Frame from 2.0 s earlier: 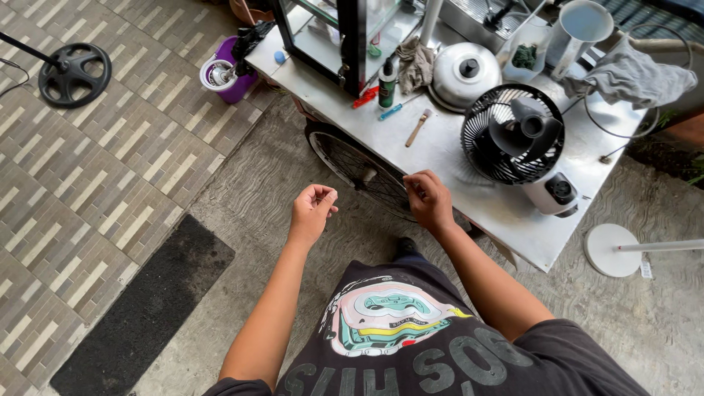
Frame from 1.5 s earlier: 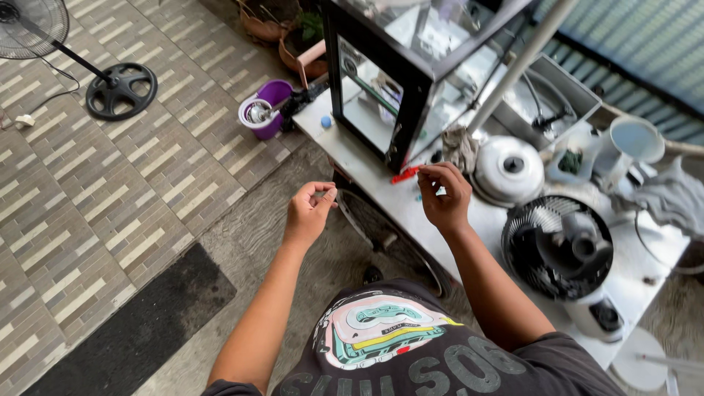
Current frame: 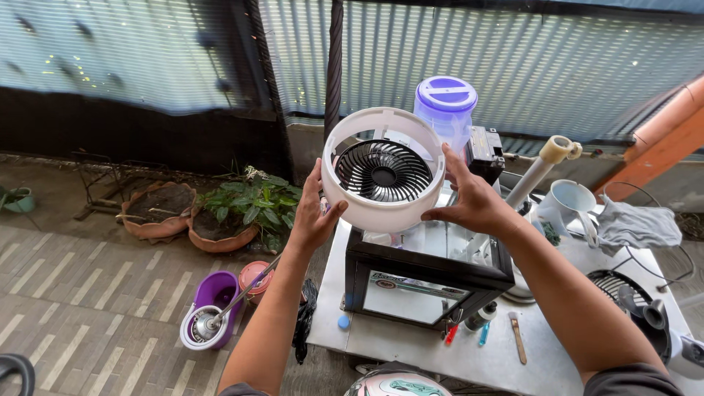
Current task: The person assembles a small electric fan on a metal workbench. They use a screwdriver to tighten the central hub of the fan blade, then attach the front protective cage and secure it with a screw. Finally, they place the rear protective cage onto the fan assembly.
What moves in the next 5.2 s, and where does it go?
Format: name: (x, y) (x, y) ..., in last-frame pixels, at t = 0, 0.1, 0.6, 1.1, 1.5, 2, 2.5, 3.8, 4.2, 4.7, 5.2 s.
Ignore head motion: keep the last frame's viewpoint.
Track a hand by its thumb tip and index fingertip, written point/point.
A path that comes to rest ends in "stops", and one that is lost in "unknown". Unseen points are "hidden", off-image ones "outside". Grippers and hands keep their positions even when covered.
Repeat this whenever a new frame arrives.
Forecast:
white plastic fan housing ring: (384, 169) (385, 168) (443, 173) (685, 312) outside outside (698, 360) (664, 339) stops
left hand: (349, 203)/(319, 161) (349, 202)/(319, 157) (403, 243)/(360, 164) outside/(610, 311) outside outside/(629, 371) (656, 346)/(627, 328) (641, 340)/(609, 327) (640, 338)/(603, 326) (646, 337)/(606, 327) (647, 335)/(605, 325)
right hand: (424, 219)/(445, 143) (425, 218)/(448, 141) (488, 243)/(526, 166) outside outside outside outside outside outside outside/(699, 341) outside/(698, 343)

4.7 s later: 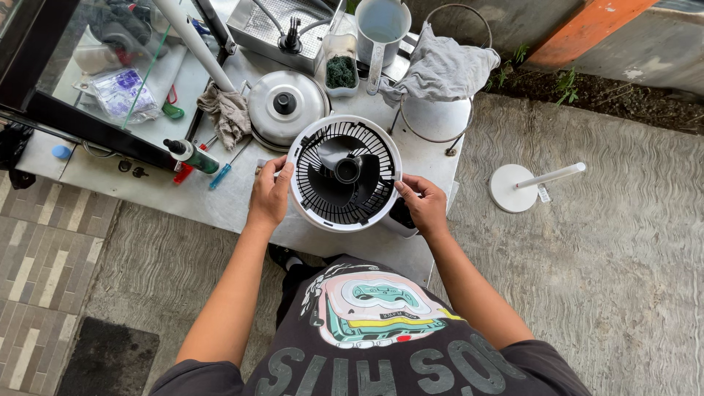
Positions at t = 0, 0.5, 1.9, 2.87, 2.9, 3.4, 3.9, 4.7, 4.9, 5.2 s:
white plastic fan housing ring: (344, 174) (346, 172) (368, 152) (367, 134) (367, 128) (339, 104) (344, 119) (362, 119) (364, 131) (353, 165)
left hand: (288, 164)/(288, 159) (291, 162)/(287, 158) (301, 170)/(296, 141) (298, 179)/(278, 137) (299, 178)/(277, 136) (344, 199)/(349, 201) (286, 122)/(273, 119) (327, 185)/(291, 151) (330, 195)/(287, 145) (309, 191)/(285, 153)
right hand: (399, 185)/(400, 178) (398, 181)/(401, 179) (441, 177)/(438, 152) (450, 173)/(434, 149) (452, 177)/(432, 148) (408, 176)/(407, 168) (397, 117)/(395, 122) (421, 156)/(433, 119) (425, 164)/(434, 121) (418, 164)/(413, 136)

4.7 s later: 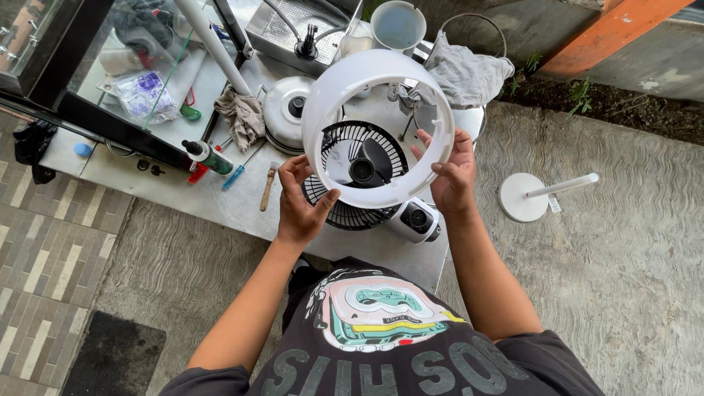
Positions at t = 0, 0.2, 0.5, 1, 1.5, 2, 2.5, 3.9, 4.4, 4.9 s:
white plastic fan housing ring: (378, 129) (380, 141) (367, 174) (356, 183) (358, 173) (360, 170) (361, 166) (361, 163) (358, 166) (357, 172)
left hand: (340, 192)/(305, 157) (343, 203)/(302, 152) (322, 199)/(298, 160) (318, 197)/(296, 169) (311, 174)/(300, 157) (309, 168)/(303, 149) (305, 158)/(304, 142) (307, 148)/(309, 135) (309, 146)/(305, 137) (306, 157)/(306, 146)
right hand: (434, 166)/(448, 128) (439, 174)/(449, 131) (431, 173)/(426, 145) (415, 170)/(409, 157) (413, 172)/(408, 163) (413, 177)/(412, 167) (408, 181)/(413, 166) (418, 180)/(412, 165) (413, 181)/(411, 168) (407, 189)/(398, 164)

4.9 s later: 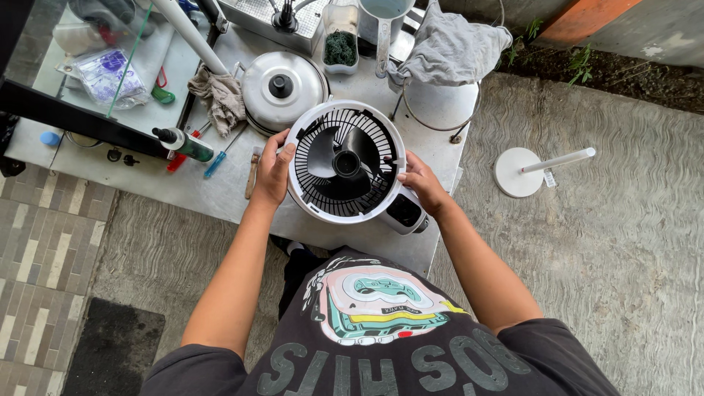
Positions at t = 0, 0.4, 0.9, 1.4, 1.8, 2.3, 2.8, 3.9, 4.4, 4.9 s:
white plastic fan housing ring: (345, 162) (342, 171) (339, 173) (329, 171) (327, 173) (328, 171) (335, 172) (346, 165) (354, 184) (347, 186)
left hand: (291, 146)/(292, 132) (284, 165)/(286, 137) (283, 169)/(280, 136) (252, 154)/(270, 141) (249, 160)/(271, 142) (247, 157)/(267, 139) (258, 150)/(281, 146) (294, 189)/(269, 136) (286, 173)/(296, 142) (265, 154)/(292, 129)
right hand: (399, 178)/(389, 150) (395, 196)/(394, 154) (394, 201)/(394, 153) (380, 195)/(383, 156) (380, 206)/(381, 160) (389, 202)/(386, 159) (401, 185)/(389, 164) (422, 193)/(405, 149) (441, 150)/(401, 144) (436, 137)/(403, 122)

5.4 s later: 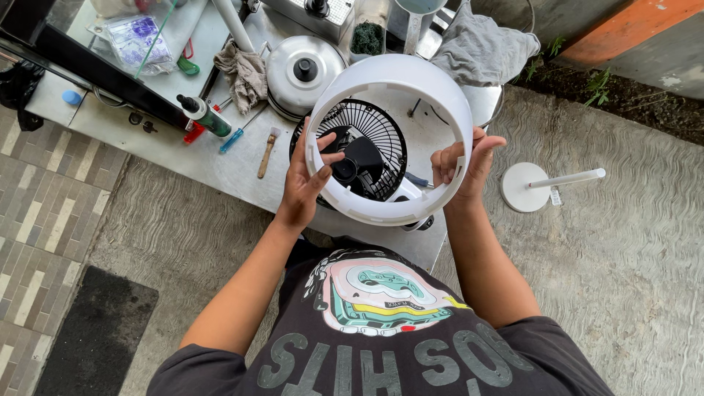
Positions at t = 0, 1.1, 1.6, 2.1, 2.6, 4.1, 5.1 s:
white plastic fan housing ring: (388, 140) (361, 153) (355, 174) (362, 164) (366, 161) (369, 155) (370, 145)
small fan body with black cage, blades and white base: (350, 163) (350, 163) (350, 163) (350, 163) (350, 163) (350, 163) (357, 145)
left hand: (328, 166)/(309, 120) (312, 168)/(292, 129) (305, 179)/(294, 146) (312, 159)/(307, 132) (321, 154)/(316, 121) (321, 147)/(317, 116) (322, 125)/(324, 107)
right hand: (501, 144)/(458, 132) (422, 162)/(416, 149) (411, 181)/(411, 176) (417, 181)/(415, 183) (420, 179)/(414, 179) (423, 170)/(419, 175) (420, 156)/(423, 150)

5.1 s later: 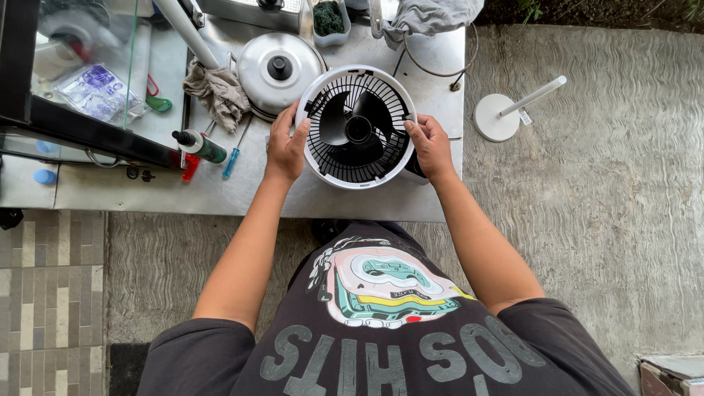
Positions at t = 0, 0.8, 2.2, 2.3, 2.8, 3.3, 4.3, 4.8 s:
white plastic fan housing ring: (356, 128) (349, 137) (344, 148) (345, 148) (337, 156) (335, 155) (334, 206) (321, 175)
small fan body with black cage, blades and white base: (359, 130) (357, 141) (366, 155) (363, 154) (358, 161) (364, 124) (341, 156) (345, 166)
left hand: (306, 121)/(299, 103) (294, 132)/(297, 110) (298, 161)/(275, 144) (300, 169)/(276, 150) (275, 180)/(268, 162) (247, 176)/(277, 162) (245, 168)/(263, 157) (259, 178)/(251, 158)
right hand: (409, 124)/(407, 118) (396, 144)/(398, 116) (404, 191)/(387, 146) (405, 190)/(387, 150) (401, 199)/(388, 155) (416, 162)/(410, 109) (393, 154)/(378, 142) (393, 170)/(374, 159)

